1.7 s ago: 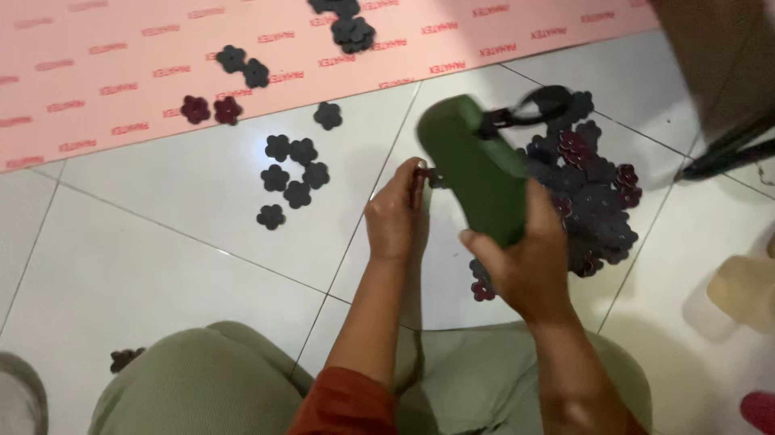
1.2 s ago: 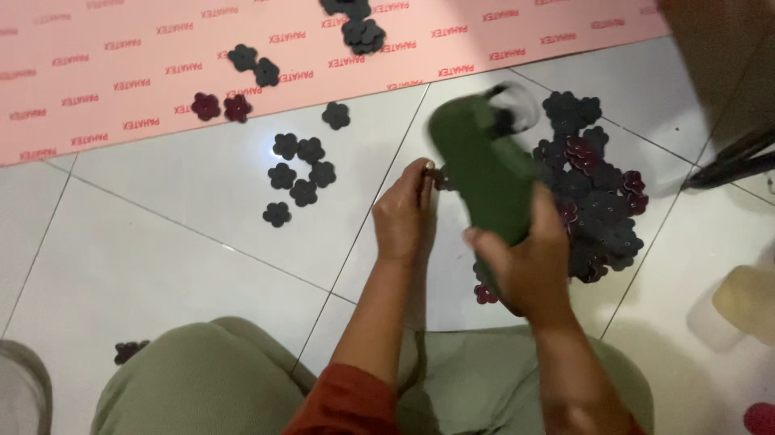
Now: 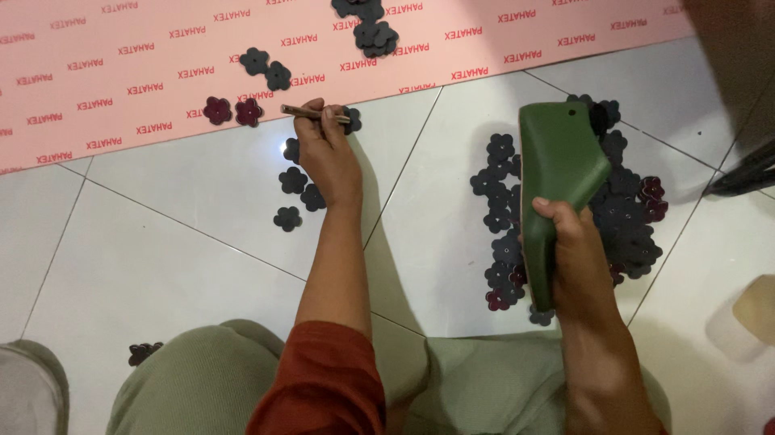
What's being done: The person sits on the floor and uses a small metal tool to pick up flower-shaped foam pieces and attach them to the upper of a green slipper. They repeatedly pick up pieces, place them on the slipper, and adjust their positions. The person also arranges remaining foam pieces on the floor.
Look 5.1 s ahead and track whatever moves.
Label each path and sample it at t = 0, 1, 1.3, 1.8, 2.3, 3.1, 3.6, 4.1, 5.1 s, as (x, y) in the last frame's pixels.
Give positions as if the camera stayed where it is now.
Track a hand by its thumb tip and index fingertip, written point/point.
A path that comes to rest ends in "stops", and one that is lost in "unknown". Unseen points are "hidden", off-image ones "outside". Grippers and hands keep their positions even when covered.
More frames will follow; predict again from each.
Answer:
green shoe last: (557, 181) (542, 184) (522, 180) (499, 189) (491, 189) (571, 175) (570, 180) (568, 182) (489, 195)
small metal punch: (315, 115) (339, 111) (429, 159) hidden hidden (306, 177) (304, 183) (305, 184) (434, 180)
black flower piece: (350, 120) (355, 121) hidden hidden hidden (485, 190) stops
black flower piece: (333, 178) (333, 178) (333, 178) (333, 178) (333, 178) (333, 178) (335, 179) (334, 181) (436, 183)
left hand: (324, 99)/(322, 94) (349, 108)/(347, 107) (432, 167)/(426, 152) (454, 189)/(456, 168) (456, 185)/(458, 171) (317, 172)/(318, 163) (316, 178)/(317, 171) (318, 178)/(319, 175) (453, 192)/(452, 176)
right hand: (541, 203)/(538, 192) (532, 209)/(531, 192) (500, 227)/(526, 179) (489, 247)/(526, 190) (482, 241)/(522, 180) (559, 194)/(557, 177) (556, 198)/(558, 193) (554, 200)/(552, 193) (488, 254)/(507, 199)

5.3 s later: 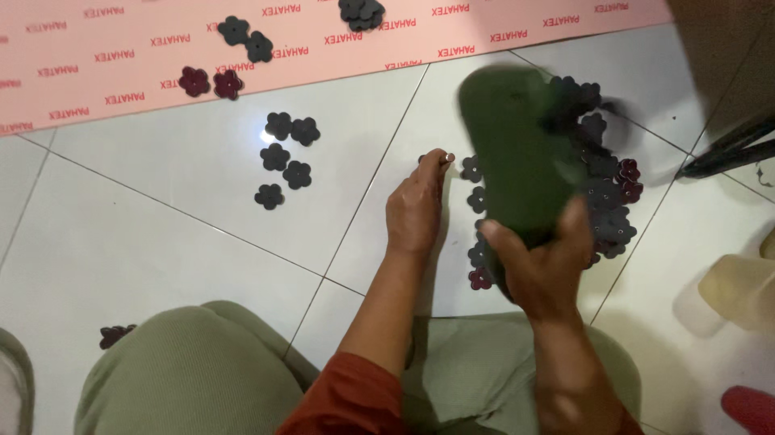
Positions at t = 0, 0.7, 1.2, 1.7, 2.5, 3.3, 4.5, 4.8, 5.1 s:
green shoe last: (521, 163) (595, 145) (556, 152) (551, 155) (542, 159) (534, 157) (514, 165) (589, 159) (560, 157)
small metal punch: (448, 158) (496, 163) (272, 176) (268, 181) (263, 182) (301, 169) (436, 167) (385, 156) (232, 197)
black flower piece: (297, 174) (297, 174) (297, 174) (299, 173) (297, 174) (320, 171) (416, 175) (444, 176) (444, 176)
left hand: (445, 169)/(440, 157) (505, 174)/(499, 162) (282, 166)/(279, 157) (276, 170)/(274, 161) (276, 172)/(274, 165) (318, 167)/(318, 165) (437, 175)/(433, 162) (393, 164)/(398, 150) (248, 186)/(251, 182)
right hand: (485, 221)/(528, 171) (581, 176)/(578, 158) (551, 171)/(531, 170) (546, 174)/(526, 176) (534, 178)/(525, 174) (524, 182)/(521, 166) (501, 216)/(517, 179) (592, 180)/(562, 167) (560, 177)/(532, 169)

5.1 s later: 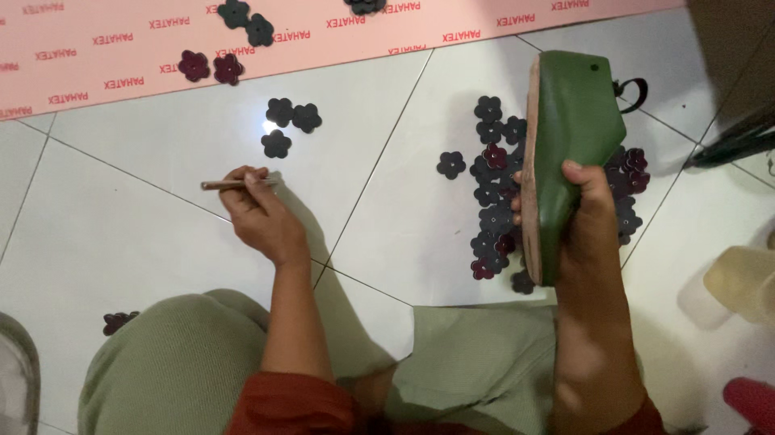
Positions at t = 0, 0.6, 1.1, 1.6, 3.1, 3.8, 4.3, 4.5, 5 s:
green shoe last: (569, 145) (563, 148) (560, 150) (558, 151) (451, 182) (531, 150) (532, 153) (527, 155) (520, 158)
small metal punch: (235, 185) (248, 189) (237, 185) (240, 182) hidden (252, 148) (246, 150) (247, 151) (252, 144)
black flower piece: (266, 184) (274, 176) (275, 176) (273, 177) hidden (458, 174) stops
left hand: (251, 174)/(254, 170) (256, 176)/(255, 167) (246, 174)/(241, 166) (251, 173)/(248, 166) (430, 179)/(429, 168) (262, 140)/(256, 128) (257, 143)/(251, 131) (257, 141)/(249, 131) (268, 139)/(264, 131)
right hand: (570, 166)/(539, 158) (566, 166)/(535, 159) (564, 166)/(534, 158) (561, 168)/(533, 160) (462, 238)/(491, 172) (532, 176)/(518, 167) (531, 173)/(515, 165) (526, 178)/(515, 170) (519, 181)/(514, 173)

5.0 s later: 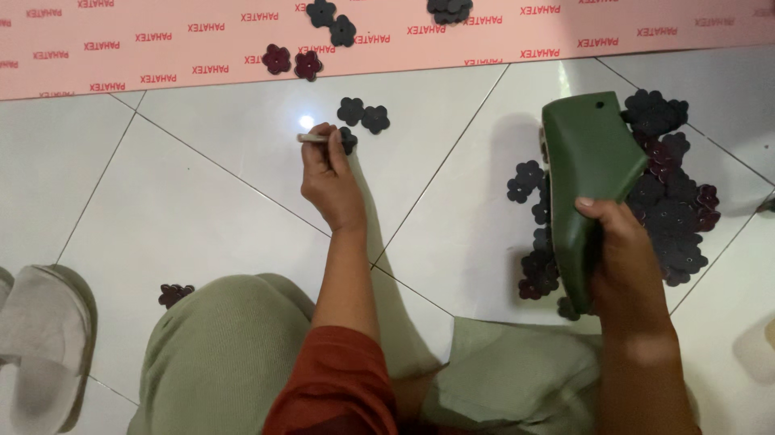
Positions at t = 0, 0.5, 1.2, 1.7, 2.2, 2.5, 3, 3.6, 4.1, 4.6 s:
green shoe last: (587, 179) (563, 177) (593, 182) (649, 168) (620, 175) (618, 174) (602, 178) (624, 199) (619, 183) (653, 168)
small metal punch: (317, 138) (479, 172) (499, 166) (521, 161) (341, 120) (338, 118) (353, 97) (497, 156) (497, 155) (552, 152)
black flower piece: (345, 140) (401, 150) (479, 164) (499, 176) (519, 187) (519, 187) (519, 187) (519, 187) (519, 187) hidden
left hand: (333, 134)/(330, 126) (480, 178)/(475, 165) (495, 176)/(491, 165) (530, 181)/(530, 175) (353, 112)/(353, 105) (351, 110)/(349, 105) (367, 104)/(364, 106) (496, 162)/(489, 152) (497, 163)/(490, 151) (553, 161)/(546, 146)
right hand: (586, 203)/(576, 194) (552, 222)/(568, 186) (538, 244)/(577, 192) (635, 198)/(637, 180) (619, 198)/(602, 181) (616, 202)/(604, 188) (599, 202)/(587, 187) (564, 266)/(618, 211) (556, 246)/(603, 201) (637, 195)/(640, 173)

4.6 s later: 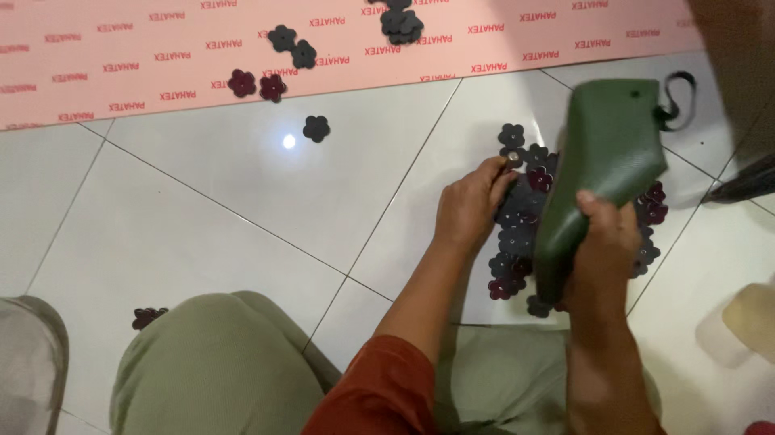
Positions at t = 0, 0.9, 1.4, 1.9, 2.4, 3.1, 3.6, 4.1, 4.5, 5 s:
green shoe last: (603, 169) (562, 182) (557, 182) (555, 184) (551, 182) (603, 193) (512, 192) (617, 178) (633, 184) (513, 190)
small metal punch: (512, 160) (279, 129) (281, 126) (281, 129) (285, 120) (464, 162) (426, 155) (392, 148) (446, 157) (350, 159)
black flower piece: (316, 128) (318, 130) (317, 130) (319, 131) (319, 131) hidden hidden (445, 174) (468, 180) hidden
left hand: (514, 168)/(507, 155) (288, 108)/(288, 106) (293, 107)/(293, 111) (291, 108)/(292, 110) (304, 109)/(302, 112) (470, 162)/(459, 150) (462, 171)/(461, 161) (411, 156)/(398, 160) (467, 177)/(441, 170) (354, 161)/(358, 163)
right hand: (591, 196)/(593, 175) (569, 198)/(552, 190) (564, 203)/(553, 196) (563, 204)/(555, 199) (558, 202)/(551, 197) (519, 252)/(555, 205) (491, 245)/(525, 190) (620, 194)/(577, 182) (634, 195)/(581, 186) (486, 207)/(492, 186)

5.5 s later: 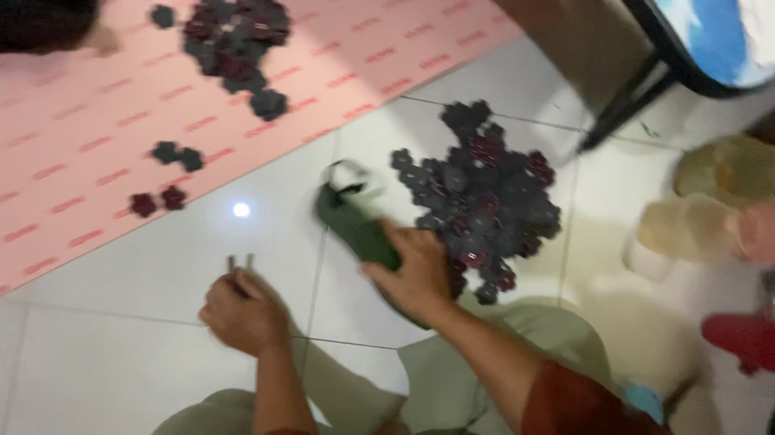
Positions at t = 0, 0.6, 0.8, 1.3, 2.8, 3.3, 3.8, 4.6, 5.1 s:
green shoe last: (367, 242) (440, 195) (428, 203) stops
small metal punch: (231, 268) (263, 262) (266, 263) (275, 267) hidden hidden hidden (139, 305) hidden
left hand: (239, 269)/(235, 279) (266, 261)/(258, 268) (269, 259)/(264, 270) (278, 264)/(272, 275) unknown
right hand: (365, 268)/(381, 218) (443, 203)/(501, 157) (427, 226)/(452, 183) (374, 279)/(366, 238) (537, 292)/(573, 266) (601, 13)/outside (518, 162)/(537, 147) (120, 285)/(120, 251) (577, 262)/(604, 253)

